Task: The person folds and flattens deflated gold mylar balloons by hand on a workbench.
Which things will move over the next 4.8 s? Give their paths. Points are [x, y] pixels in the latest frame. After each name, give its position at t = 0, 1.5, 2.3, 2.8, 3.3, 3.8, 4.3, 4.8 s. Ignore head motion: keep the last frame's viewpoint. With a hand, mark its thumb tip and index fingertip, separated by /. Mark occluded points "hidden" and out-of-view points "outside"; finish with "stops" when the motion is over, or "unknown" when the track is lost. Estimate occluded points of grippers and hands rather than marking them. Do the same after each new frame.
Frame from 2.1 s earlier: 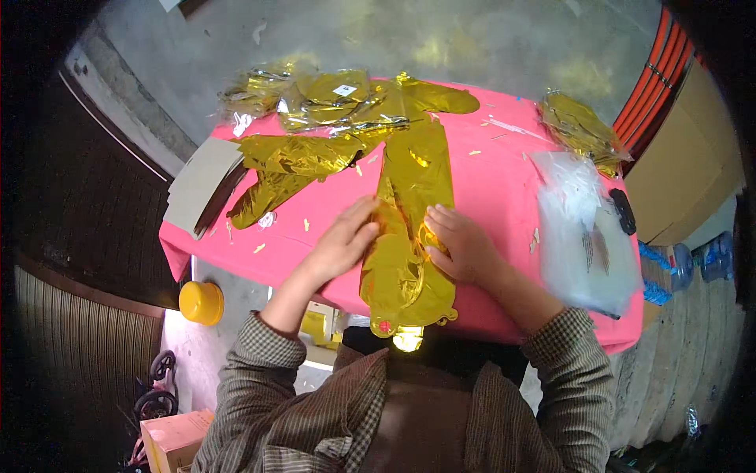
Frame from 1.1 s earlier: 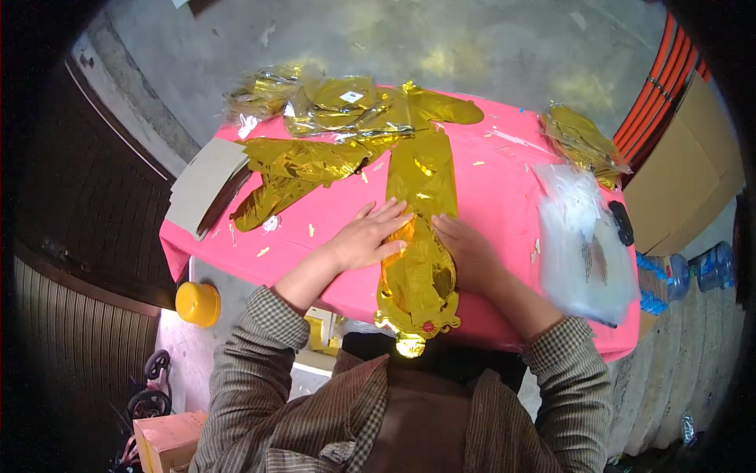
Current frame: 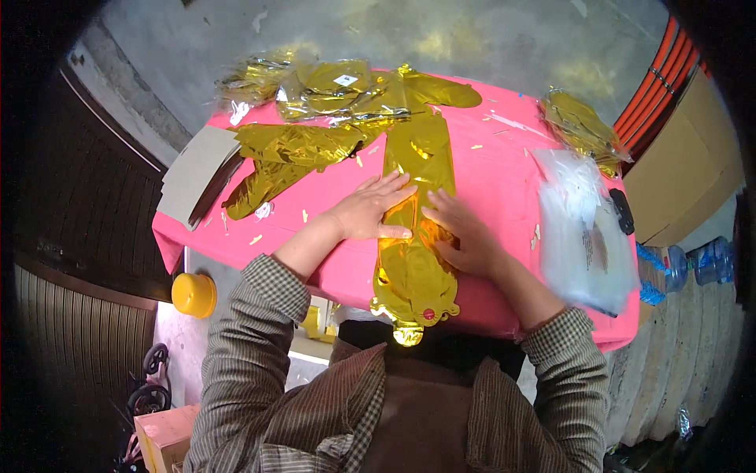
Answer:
gold foil balloon: [417, 222] [417, 220] [417, 228] [420, 222] [419, 217] [419, 238] [420, 251] [432, 202]
left hand: [405, 237]/[412, 186] [397, 228]/[401, 194] [403, 245]/[405, 197] [403, 243]/[407, 196] [389, 245]/[389, 233] [380, 262]/[385, 249] [383, 272]/[387, 259] [395, 234]/[391, 235]
right hand: [437, 241]/[425, 207] [428, 262]/[419, 230] [446, 314]/[429, 256] [433, 312]/[424, 271] [443, 287]/[435, 271] [466, 302]/[444, 274] [461, 275]/[452, 264] [459, 241]/[460, 246]

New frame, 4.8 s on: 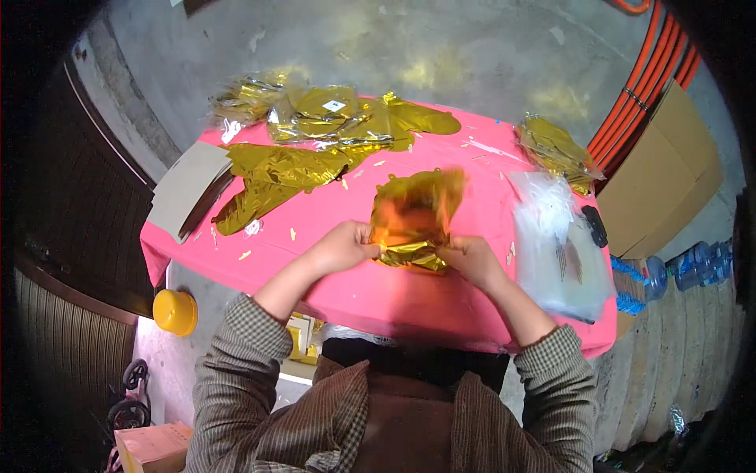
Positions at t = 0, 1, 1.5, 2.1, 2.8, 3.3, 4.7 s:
left hand: [378, 253]/[374, 254] [382, 244]/[373, 242] [358, 242]/[363, 219] [366, 235]/[380, 220] [371, 245]/[383, 208] [372, 234]/[382, 208] [382, 239]/[376, 201]
right hand: [439, 259]/[440, 263] [414, 262]/[416, 228] [409, 271]/[415, 230] unknown

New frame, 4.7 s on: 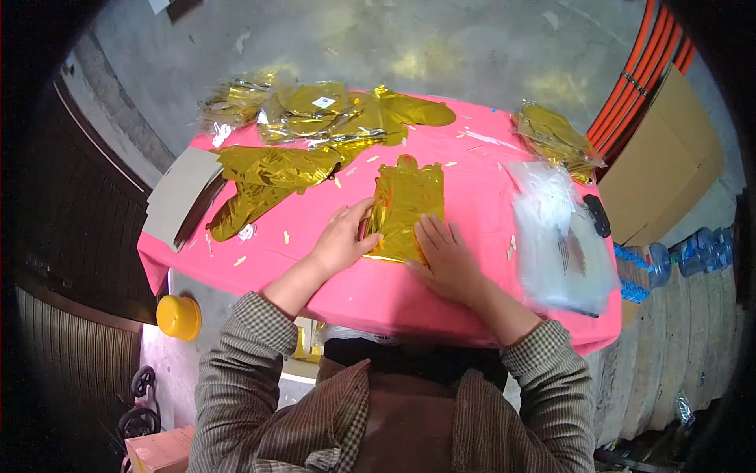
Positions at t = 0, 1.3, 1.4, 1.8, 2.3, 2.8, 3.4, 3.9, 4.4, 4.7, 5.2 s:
left hand: [378, 238]/[370, 199] [382, 225]/[378, 187] [382, 225]/[378, 187] [382, 223]/[375, 189] [385, 226]/[377, 187] [386, 224]/[378, 182] [381, 216]/[381, 183] [383, 227]/[390, 213] [381, 238]/[390, 213] [384, 238]/[392, 213] [377, 251]/[386, 219]
right hand: [410, 265]/[421, 225] [414, 266]/[425, 227] [420, 259]/[428, 223] [440, 238]/[448, 208] [437, 245]/[436, 208] [435, 236]/[439, 207] [434, 242]/[438, 215] [434, 244]/[439, 216] [417, 242]/[419, 206] [406, 256]/[412, 216] [403, 258]/[411, 216]

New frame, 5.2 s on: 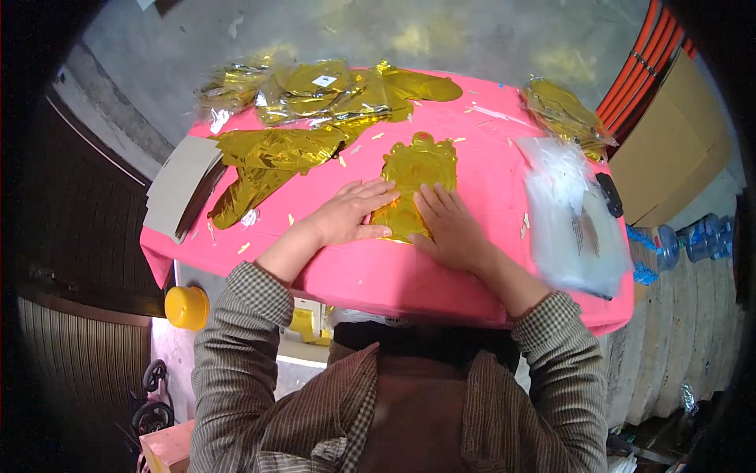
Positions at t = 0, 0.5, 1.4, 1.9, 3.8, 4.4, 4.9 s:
left hand: [385, 231]/[393, 198] [371, 197]/[378, 183] [368, 203]/[378, 193] [367, 205]/[383, 188] [388, 179]/[380, 163] [388, 172]/[379, 168] [364, 197]/[374, 180]

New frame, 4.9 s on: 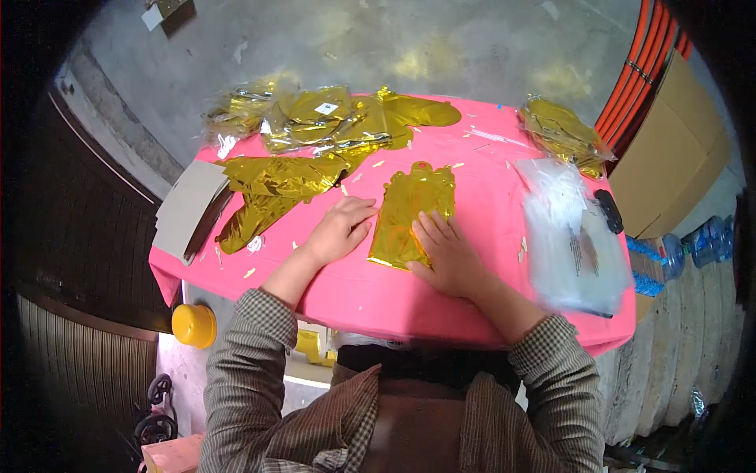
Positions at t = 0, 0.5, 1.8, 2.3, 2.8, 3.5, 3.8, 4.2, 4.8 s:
gold foil balloon: [411, 215] [412, 215] [411, 214] [411, 213] [412, 213] [407, 232] [403, 246] [403, 249] [405, 273]
left hand: [365, 223]/[375, 207] [370, 231]/[387, 215] [387, 207]/[380, 199] [389, 196]/[380, 196] [392, 189]/[382, 192] [381, 209]/[374, 215] [375, 222]/[374, 224] [376, 226]/[367, 233] [369, 241]/[370, 236]

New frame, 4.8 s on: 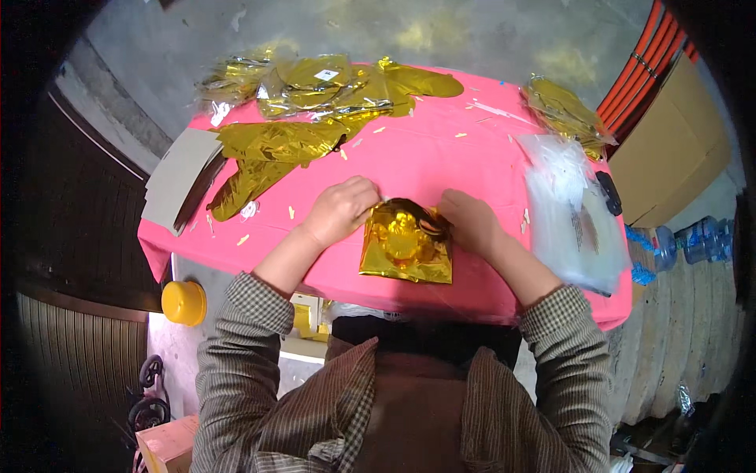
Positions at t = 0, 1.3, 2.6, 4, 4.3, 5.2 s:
left hand: [370, 207]/[370, 201] [385, 258]/[398, 243] [386, 259]/[387, 245] [371, 217]/[378, 209] [369, 222]/[374, 215] [371, 226]/[377, 217]
right hand: [442, 217]/[442, 212] [458, 233]/[453, 226] [410, 254]/[404, 215] [407, 259]/[408, 216] stops

